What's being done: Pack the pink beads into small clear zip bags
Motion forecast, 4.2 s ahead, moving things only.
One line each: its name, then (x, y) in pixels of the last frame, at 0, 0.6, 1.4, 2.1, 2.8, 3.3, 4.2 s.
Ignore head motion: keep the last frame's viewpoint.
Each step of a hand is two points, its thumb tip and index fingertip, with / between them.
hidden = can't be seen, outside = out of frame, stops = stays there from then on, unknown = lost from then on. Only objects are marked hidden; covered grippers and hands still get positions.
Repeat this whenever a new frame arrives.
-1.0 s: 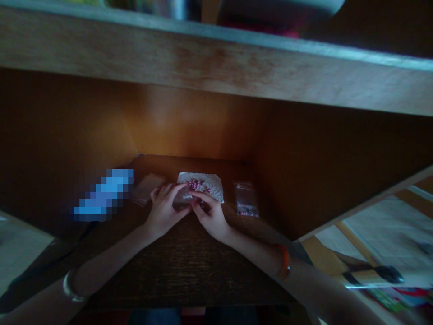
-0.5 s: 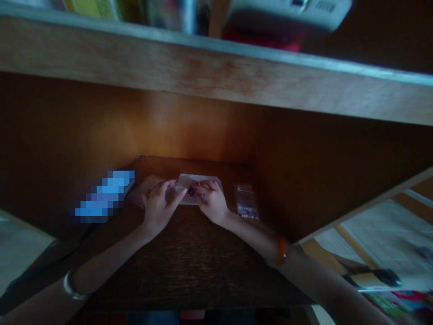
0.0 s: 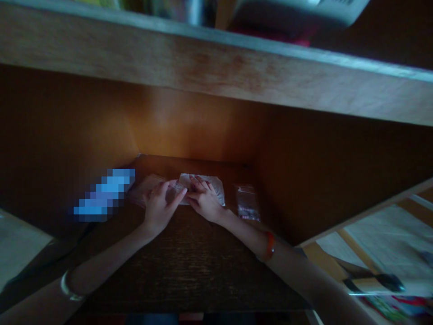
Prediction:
small clear zip bag: (174, 194) (178, 193) (176, 194) (180, 197) (180, 196) (190, 205) (184, 199)
left hand: (183, 190)/(178, 183) (186, 193)/(179, 182) (185, 193)/(179, 182) (189, 200)/(185, 190) (188, 195)/(184, 186) (197, 211)/(196, 197) (192, 201)/(192, 190)
right hand: (190, 200)/(183, 199) (192, 198)/(189, 197) (198, 196)/(197, 188) (199, 188)/(197, 188) (195, 213)/(192, 211) (205, 197)/(202, 194) (205, 202)/(201, 201)

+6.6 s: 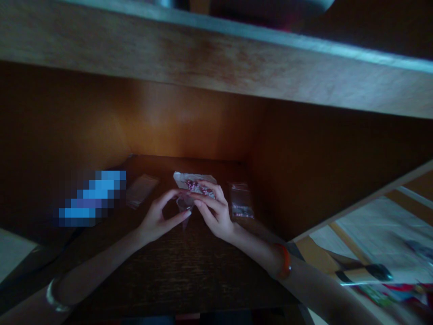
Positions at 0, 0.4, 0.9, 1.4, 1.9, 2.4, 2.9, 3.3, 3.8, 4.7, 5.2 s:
small clear zip bag: (184, 207) (178, 198) (176, 198) (180, 200) stops
left hand: (187, 210)/(188, 196) (180, 198)/(178, 187) (179, 196)/(177, 185) (185, 205)/(183, 189) stops
right hand: (198, 202)/(189, 195) (194, 201)/(190, 186) (192, 203)/(187, 199) (191, 206)/(185, 201) (193, 204)/(190, 201) (191, 204)/(189, 204) (199, 191)/(196, 187) (205, 185)/(200, 178) (199, 197)/(195, 190) (197, 201)/(193, 199) (199, 197)/(196, 196)

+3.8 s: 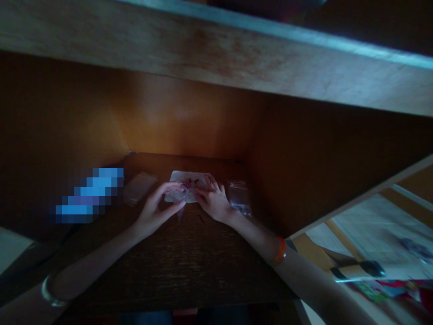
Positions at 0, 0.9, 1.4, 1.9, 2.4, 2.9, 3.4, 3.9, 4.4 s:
small clear zip bag: (177, 198) (177, 198) (177, 199) (178, 199) (179, 200) (178, 200) (179, 199) (179, 202) (174, 206)
right hand: (197, 195)/(193, 187) (195, 198)/(192, 197) (197, 194)/(194, 194) (198, 189)/(195, 187) (197, 191)/(191, 183) (200, 196)/(195, 193) (201, 189)/(197, 187) (189, 201)/(184, 195) (185, 204)/(180, 201)

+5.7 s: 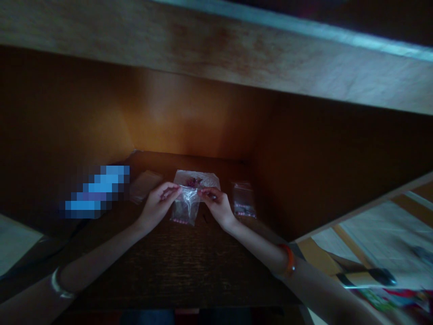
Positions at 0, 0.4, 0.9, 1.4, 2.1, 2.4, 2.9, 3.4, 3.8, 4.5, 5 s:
small clear zip bag: (186, 205) (184, 206) (185, 206) (184, 208) (184, 211) (184, 212) (185, 214) stops
left hand: (182, 191)/(182, 191) (181, 190)/(180, 190) (183, 191)/(182, 191) (184, 193)/(183, 194) (187, 196)/(189, 197) (187, 197)/(190, 197) (189, 200)/(191, 200) (189, 199)/(191, 199) (190, 200)/(194, 203) (190, 202)/(192, 209) (188, 199)/(192, 207)
right hand: (200, 192)/(199, 194) (198, 195)/(198, 196) (200, 193)/(199, 195) (198, 195)/(197, 197) (195, 199)/(194, 200) (195, 199)/(194, 200) (194, 201)/(192, 202) (193, 201)/(193, 202) (192, 202)/(194, 203) (192, 204)/(198, 215) (192, 203)/(206, 216)

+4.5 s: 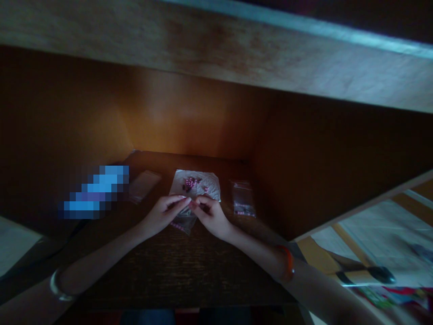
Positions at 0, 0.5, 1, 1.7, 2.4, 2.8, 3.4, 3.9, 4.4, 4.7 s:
small clear zip bag: (185, 218) (185, 217) (215, 227) (247, 202) stops
small clear zip bag: (144, 185) (144, 185) (144, 185) (144, 185) (144, 185) (155, 186) (175, 187) (172, 187) (177, 188) (179, 190)
left hand: (190, 202)/(191, 209) (188, 199)/(192, 207) (208, 210)/(211, 219) (238, 204)/(241, 194) (184, 182)/(186, 177) (155, 183)/(156, 183) (168, 176)/(177, 176) (162, 174)/(176, 173) (168, 179)/(179, 177) (173, 188)/(158, 168)
right hand: (192, 204)/(197, 215) (191, 203)/(206, 216) (216, 209)/(219, 217) (251, 191)/(247, 191) (226, 192)/(225, 184) (191, 202)/(190, 193) (183, 206)/(179, 204) (179, 212)/(179, 208) (187, 200)/(184, 202) (191, 197)/(192, 202)

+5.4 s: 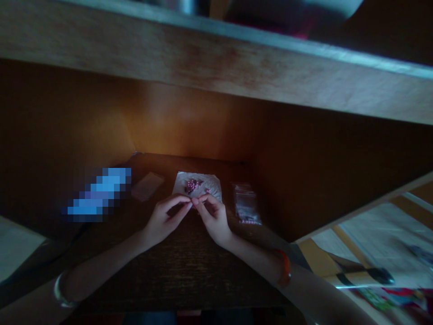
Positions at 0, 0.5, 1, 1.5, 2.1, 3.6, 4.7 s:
left hand: (191, 205)/(195, 205) (189, 208)/(191, 208) (187, 210)/(186, 215) (183, 204)/(183, 210) (189, 209)/(187, 215) (192, 207)/(188, 188) (194, 208)/(192, 191)
right hand: (195, 202)/(195, 205) (195, 206)/(194, 210) (194, 210)/(192, 212) (195, 209)/(194, 212) (193, 209)/(187, 204) (208, 194)/(205, 194) (204, 197)/(201, 196)

